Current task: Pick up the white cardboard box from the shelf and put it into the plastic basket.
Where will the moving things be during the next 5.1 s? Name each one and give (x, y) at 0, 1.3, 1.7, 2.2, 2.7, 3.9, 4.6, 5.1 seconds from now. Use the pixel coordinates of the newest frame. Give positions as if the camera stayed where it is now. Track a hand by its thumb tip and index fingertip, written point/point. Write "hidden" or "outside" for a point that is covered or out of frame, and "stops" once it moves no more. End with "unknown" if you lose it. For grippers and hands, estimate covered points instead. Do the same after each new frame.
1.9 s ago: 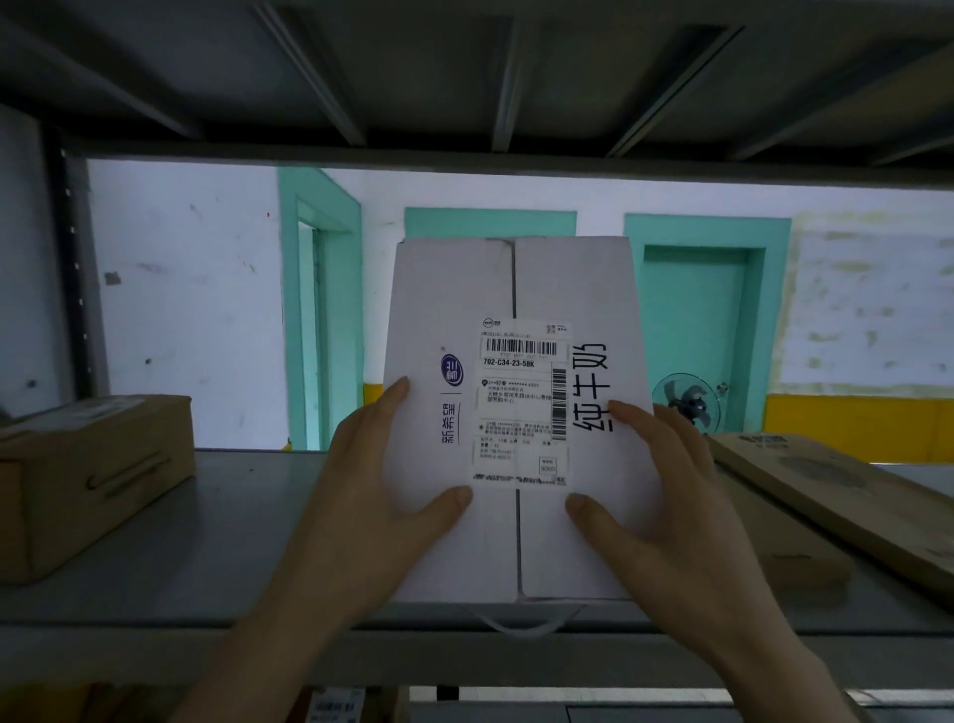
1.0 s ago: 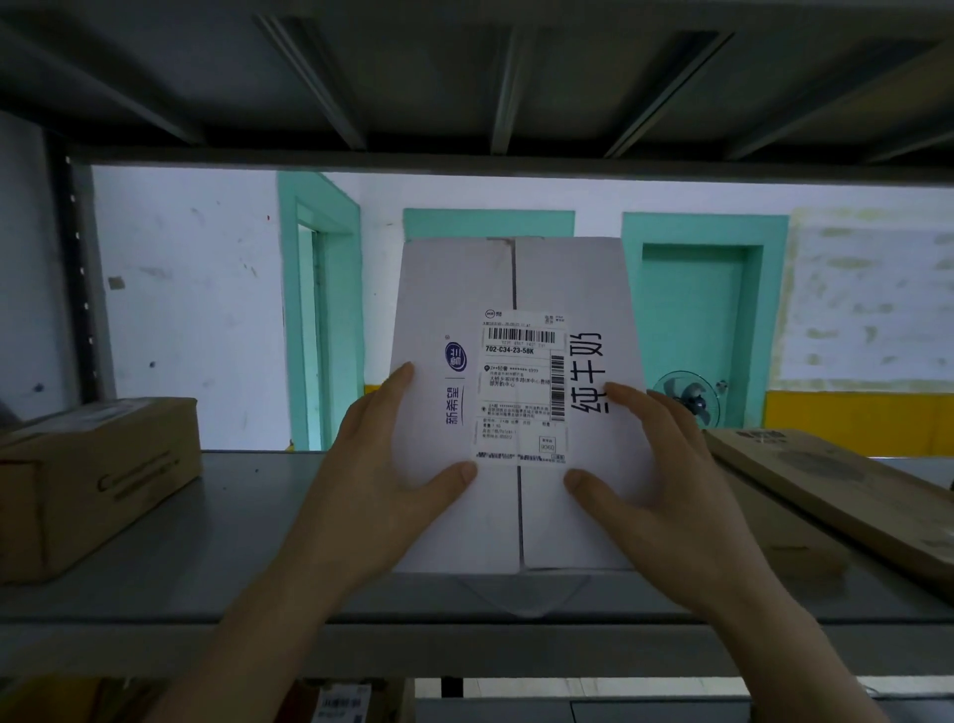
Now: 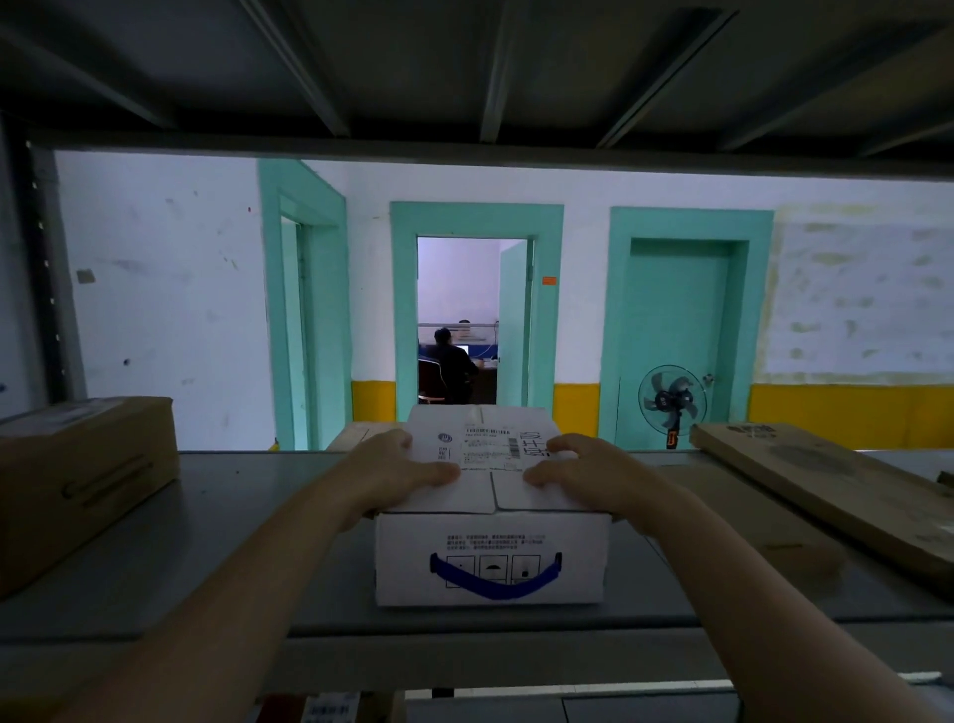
small brown cardboard box with label: (768, 522) (768, 522) (763, 516) (786, 497) (806, 505) (754, 523) (777, 451) (826, 444)
left hand: (458, 461)/(423, 437) (754, 489)/(701, 448) (753, 530)/(711, 511) (769, 509)/(738, 516) (765, 417)/(743, 409) (713, 521)/(710, 524) (727, 477)/(689, 437) (799, 405)/(775, 343)
right hand: (525, 463)/(542, 438) (787, 491)/(793, 449) (789, 522)/(784, 492) (801, 493)/(798, 469) (808, 443)/(780, 434) (774, 522)/(776, 509) (810, 471)/(809, 424) (858, 418)/(852, 369)

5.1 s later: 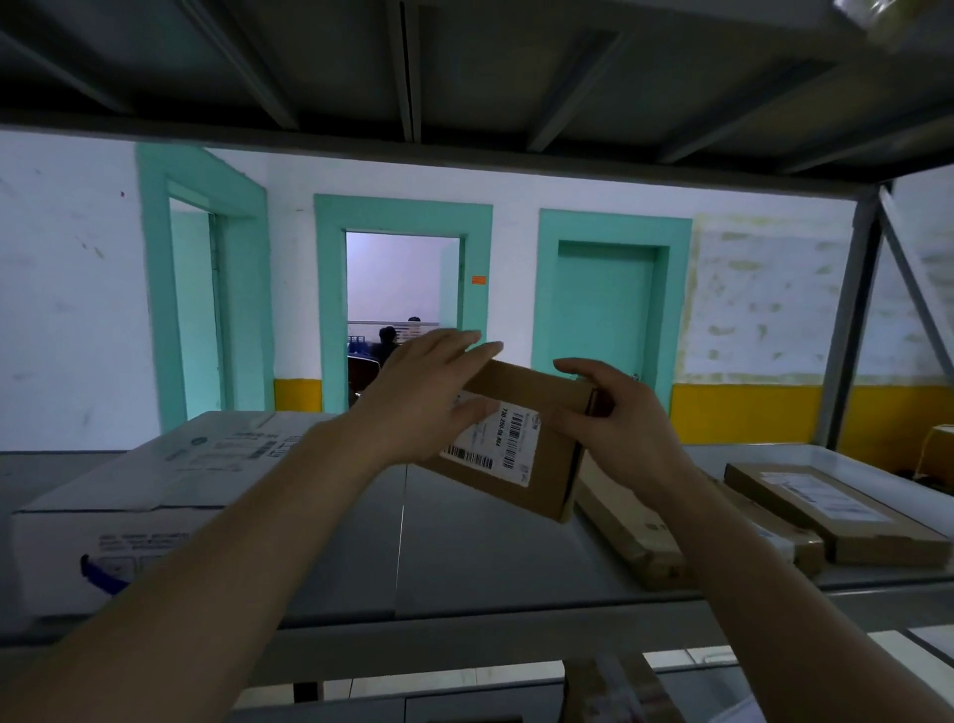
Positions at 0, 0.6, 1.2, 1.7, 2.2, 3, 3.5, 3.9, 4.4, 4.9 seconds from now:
small brown cardboard box with label: (499, 435) (509, 438) (497, 405) (486, 426) (486, 439) outside outside outside outside outside
left hand: (495, 397)/(496, 337) (465, 398)/(475, 374) (446, 399)/(443, 355) (431, 454)/(418, 369) (437, 478)/(415, 378) outside/(926, 443) outside outside outside outside
right hand: (551, 410)/(554, 363) (574, 372)/(605, 328) (554, 420)/(561, 379) (546, 475)/(562, 395) (536, 521)/(564, 407) outside outside outside outside outside

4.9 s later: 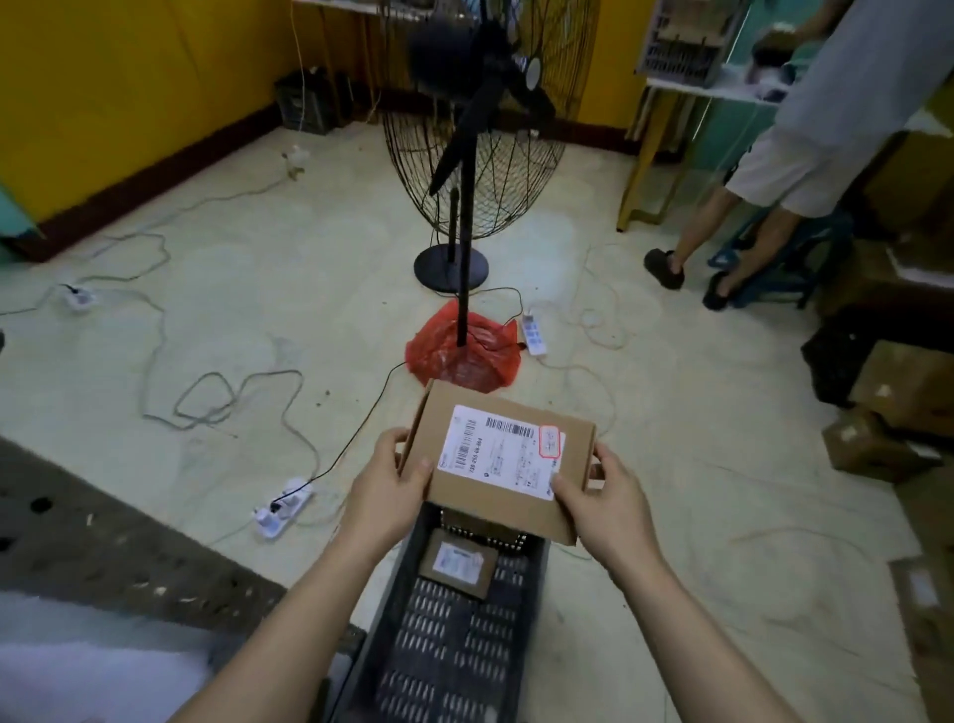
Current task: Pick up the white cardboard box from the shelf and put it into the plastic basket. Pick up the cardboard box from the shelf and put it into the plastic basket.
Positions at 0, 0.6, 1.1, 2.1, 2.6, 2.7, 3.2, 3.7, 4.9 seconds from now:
small brown cardboard box with label: (499, 459) (478, 513) (466, 557) (462, 559) (468, 553) (468, 553) (468, 553) (468, 553) hidden
left hand: (430, 453)/(415, 428) (453, 528)/(422, 488) (451, 578)/(428, 537) (444, 577)/(433, 543) (468, 522)/(457, 508) (475, 506)/(464, 493) (504, 393)/(497, 381) (555, 280)/(540, 252) unknown
right hand: (552, 473)/(570, 442) (498, 548)/(512, 510) (467, 577)/(502, 551) (470, 582)/(497, 560) (499, 535)/(516, 524) (505, 517)/(518, 506) (542, 415)/(560, 395) (688, 286)/(683, 236) unknown

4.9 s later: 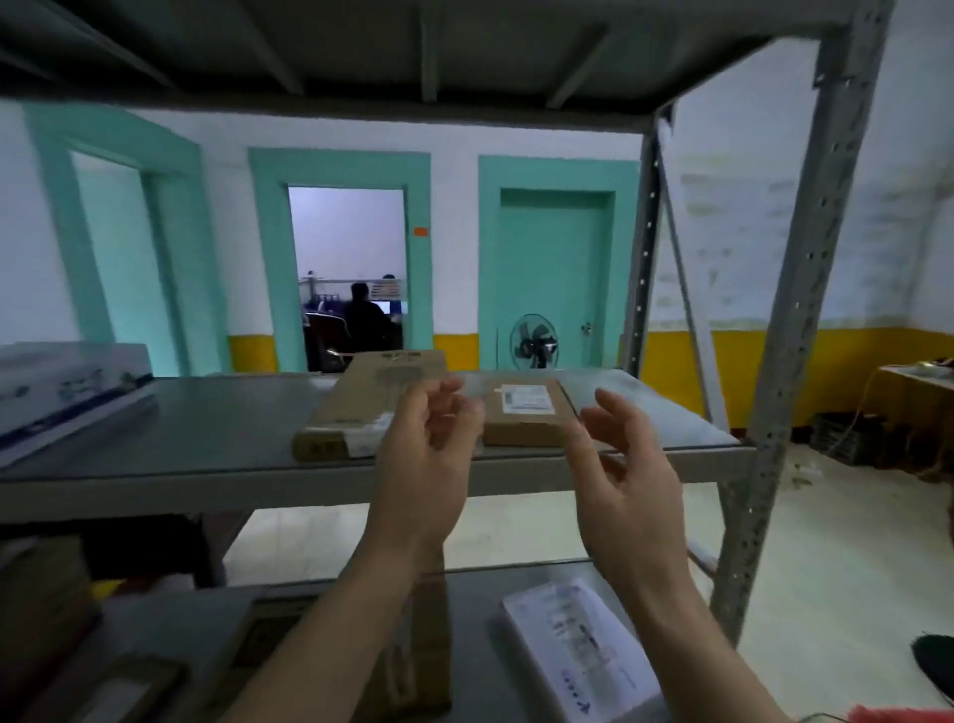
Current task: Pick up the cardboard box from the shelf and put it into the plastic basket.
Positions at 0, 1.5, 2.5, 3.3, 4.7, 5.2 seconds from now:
long flat mosquito swatter box: (373, 400) (363, 377) (320, 280) (318, 263) (351, 397) (353, 400)
left hand: (475, 397)/(472, 382) (332, 403)/(333, 397) (259, 402)/(245, 345) (251, 397)/(232, 336) (308, 420)/(304, 406) (374, 366)/(373, 355)
right hand: (573, 423)/(595, 387) (401, 399)/(415, 395) (383, 408)/(404, 345) (372, 397)/(402, 335) (393, 419)/(401, 412) (449, 371)/(466, 353)

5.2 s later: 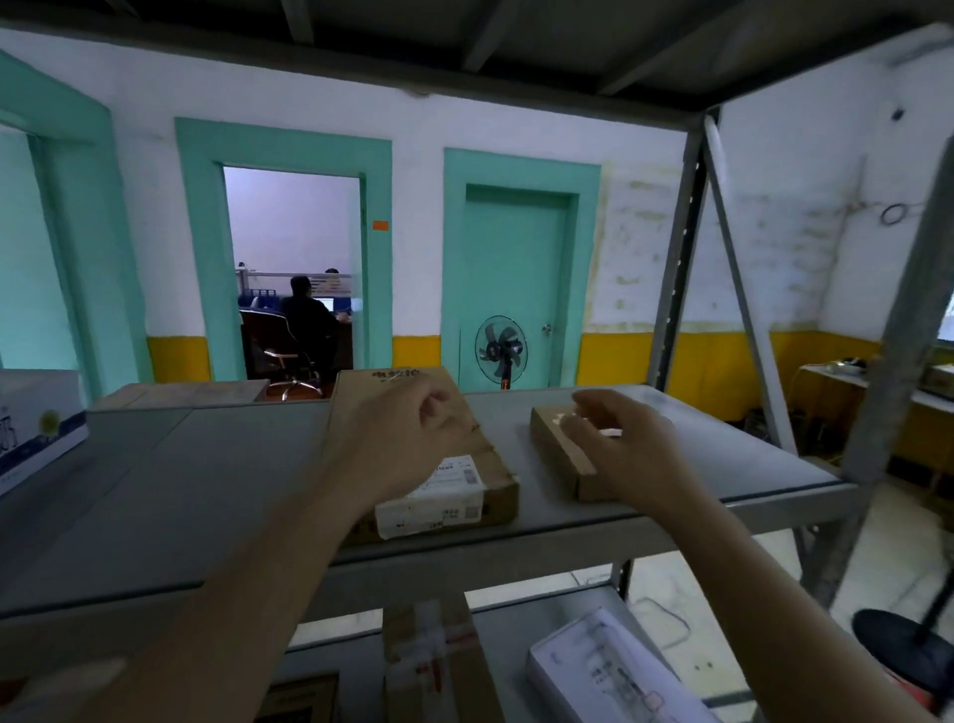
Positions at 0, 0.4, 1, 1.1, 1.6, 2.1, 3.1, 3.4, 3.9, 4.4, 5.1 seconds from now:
small brown cardboard box with label: (584, 447) (584, 447) (584, 446) (586, 437) (596, 387) (619, 408) (613, 364) (614, 365) (623, 357) (621, 365) (621, 367)
left hand: (469, 412)/(457, 394) (610, 429)/(581, 403) (620, 451)/(604, 452) (626, 449)/(606, 444) (631, 420)/(605, 378) (694, 351)/(675, 297) (636, 310)/(620, 299) (628, 318)/(612, 305) (656, 384)/(628, 315) (672, 416)/(615, 322) (666, 433)/(627, 335)
right hand: (565, 416)/(571, 389) (651, 430)/(664, 399) (653, 452)/(651, 435) (659, 444)/(658, 425) (691, 403)/(696, 367) (733, 363)/(728, 332) (736, 371)/(758, 322) (718, 378)/(717, 341) (724, 363)/(726, 323) (709, 421)/(745, 329) (716, 438)/(761, 335)

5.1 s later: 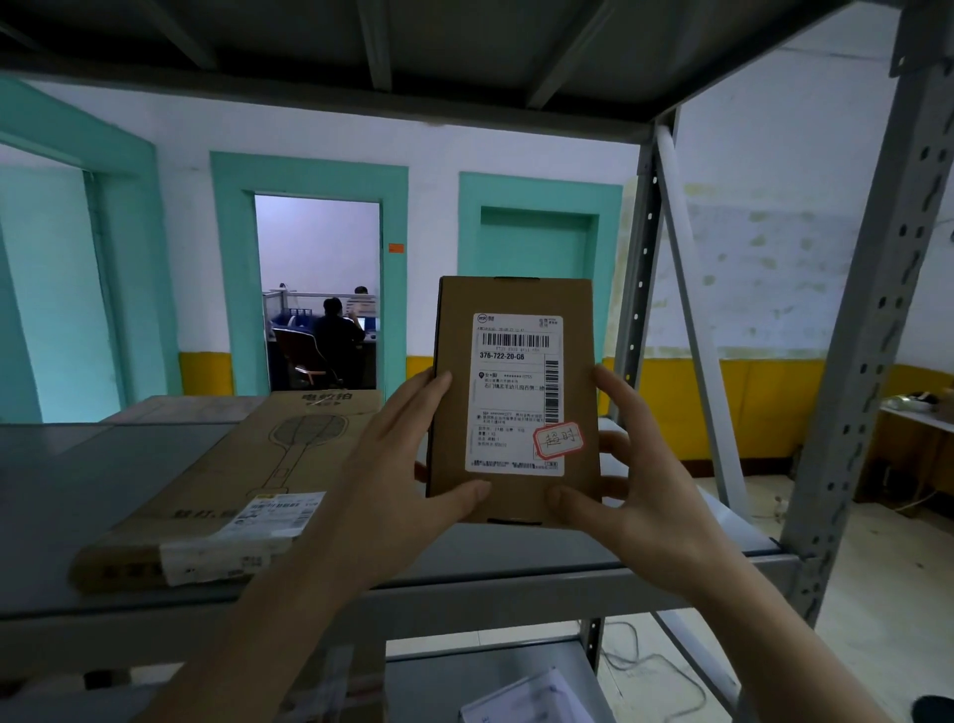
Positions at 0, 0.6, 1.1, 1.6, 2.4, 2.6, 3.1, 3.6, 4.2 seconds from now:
small brown cardboard box with label: (514, 400) (516, 399) (515, 397) (558, 429) outside outside outside outside outside
left hand: (485, 483)/(447, 366) (490, 477)/(452, 360) (495, 454)/(458, 351) (543, 477)/(500, 382) (927, 691)/(907, 667) outside outside outside outside
right hand: (548, 493)/(595, 370) (546, 492)/(583, 374) (545, 466)/(571, 360) (584, 483)/(608, 389) outside outside outside outside outside

